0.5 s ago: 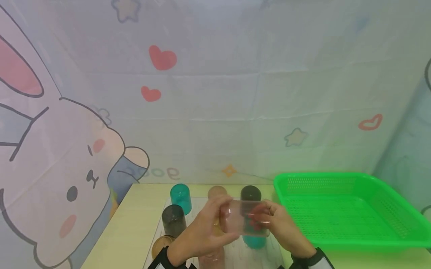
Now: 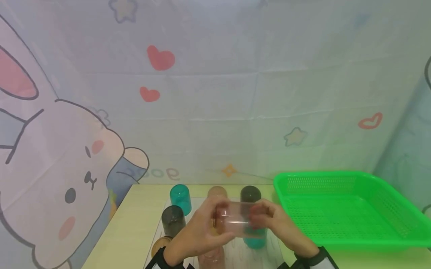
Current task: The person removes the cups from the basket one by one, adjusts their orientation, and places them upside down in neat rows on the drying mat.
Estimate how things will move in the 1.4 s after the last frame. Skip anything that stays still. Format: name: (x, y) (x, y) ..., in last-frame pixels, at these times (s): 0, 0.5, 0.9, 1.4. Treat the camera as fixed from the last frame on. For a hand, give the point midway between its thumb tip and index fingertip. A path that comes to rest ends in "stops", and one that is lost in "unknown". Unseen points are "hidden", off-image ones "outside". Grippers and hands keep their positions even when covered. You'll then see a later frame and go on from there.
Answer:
translucent pink plastic cup: (239, 220) (239, 231) (251, 252) (262, 260)
left hand: (237, 211) (245, 218) (259, 230) (269, 246)
right hand: (254, 207) (280, 195) (288, 196) (291, 195)

